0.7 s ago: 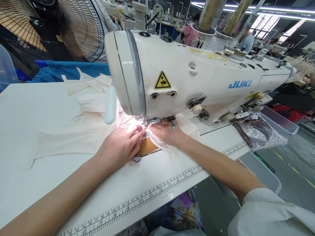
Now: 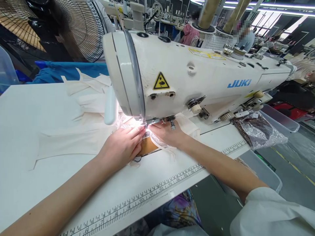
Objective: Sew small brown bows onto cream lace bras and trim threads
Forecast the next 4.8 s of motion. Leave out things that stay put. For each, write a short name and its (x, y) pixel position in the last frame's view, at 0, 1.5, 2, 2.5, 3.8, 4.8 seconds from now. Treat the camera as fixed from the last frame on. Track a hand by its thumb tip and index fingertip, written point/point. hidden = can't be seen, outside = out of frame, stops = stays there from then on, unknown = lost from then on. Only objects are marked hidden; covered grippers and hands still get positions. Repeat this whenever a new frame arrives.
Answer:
right hand: (158, 126)/(156, 130) (156, 132)/(154, 132) stops

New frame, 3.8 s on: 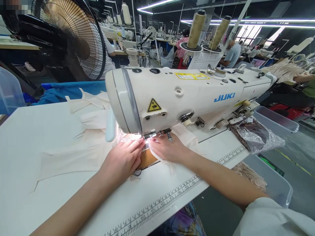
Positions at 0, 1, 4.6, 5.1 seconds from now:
right hand: (155, 145)/(152, 142) (155, 144)/(152, 141) (224, 132)/(218, 129) (245, 126)/(240, 126)

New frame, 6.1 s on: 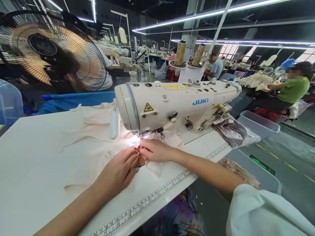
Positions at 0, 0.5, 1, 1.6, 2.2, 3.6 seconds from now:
left hand: (132, 164)/(141, 159) (131, 162)/(139, 151) (131, 164)/(139, 153) (130, 164)/(139, 153) (135, 161)/(140, 153) (134, 153)/(143, 144)

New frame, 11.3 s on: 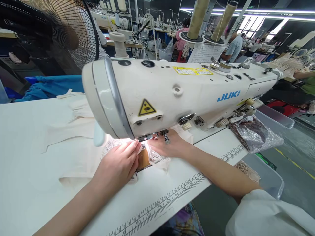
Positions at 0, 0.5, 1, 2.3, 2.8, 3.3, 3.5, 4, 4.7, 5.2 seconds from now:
cream lace bra: (83, 128) (83, 128) (83, 128) (83, 128) (83, 128) (83, 128) (83, 128) (83, 128) (83, 128) (76, 142)
cream lace bra: (143, 144) (142, 145) (142, 145) (143, 143) (108, 148) (84, 168) (85, 171) (76, 185) stops
left hand: (138, 155)/(142, 146) (139, 156)/(142, 146) (138, 155)/(143, 146) (135, 157)/(141, 144) (103, 152)/(110, 146) (78, 194)/(85, 172) (42, 219)/(62, 188) unknown

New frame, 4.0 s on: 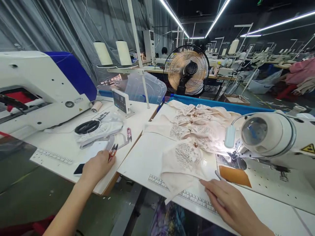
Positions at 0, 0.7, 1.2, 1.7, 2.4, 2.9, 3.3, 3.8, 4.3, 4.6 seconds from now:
cream lace bra: (190, 133) (190, 133) (190, 134) (191, 133) (182, 131) (170, 149) stops
cream lace bra: (190, 157) (190, 157) (190, 157) (189, 153) (180, 151) (147, 172) (145, 186) (142, 194) (145, 197) (149, 214)
small brown bow: (195, 145) (195, 145) hidden hidden hidden hidden hidden hidden hidden (153, 194)
red thread snips: (113, 153) (230, 170) (222, 156) (203, 143) (198, 147) (178, 171) (170, 162) (166, 160) (166, 165) (183, 182)
bunch of cream lace bras: (194, 117) (194, 117) (194, 117) (194, 117) (194, 117) (194, 128) (189, 131) stops
left hand: (113, 154)/(108, 157) (206, 170)/(198, 181) (197, 140)/(203, 136) (194, 142)/(200, 139) (188, 138)/(183, 134) (160, 162)/(166, 151) (158, 160)/(164, 157) (162, 168)/(163, 171) (163, 167)/(163, 171) (168, 191)/(169, 190)
right hand: (210, 190)/(200, 181) (214, 168)/(201, 163) (214, 159)/(214, 160) (202, 149)/(201, 144) (197, 151)/(191, 141) (176, 175)/(165, 167) (169, 167)/(165, 167) (166, 157)/(166, 168) (164, 159)/(168, 170) (165, 182)/(167, 176)

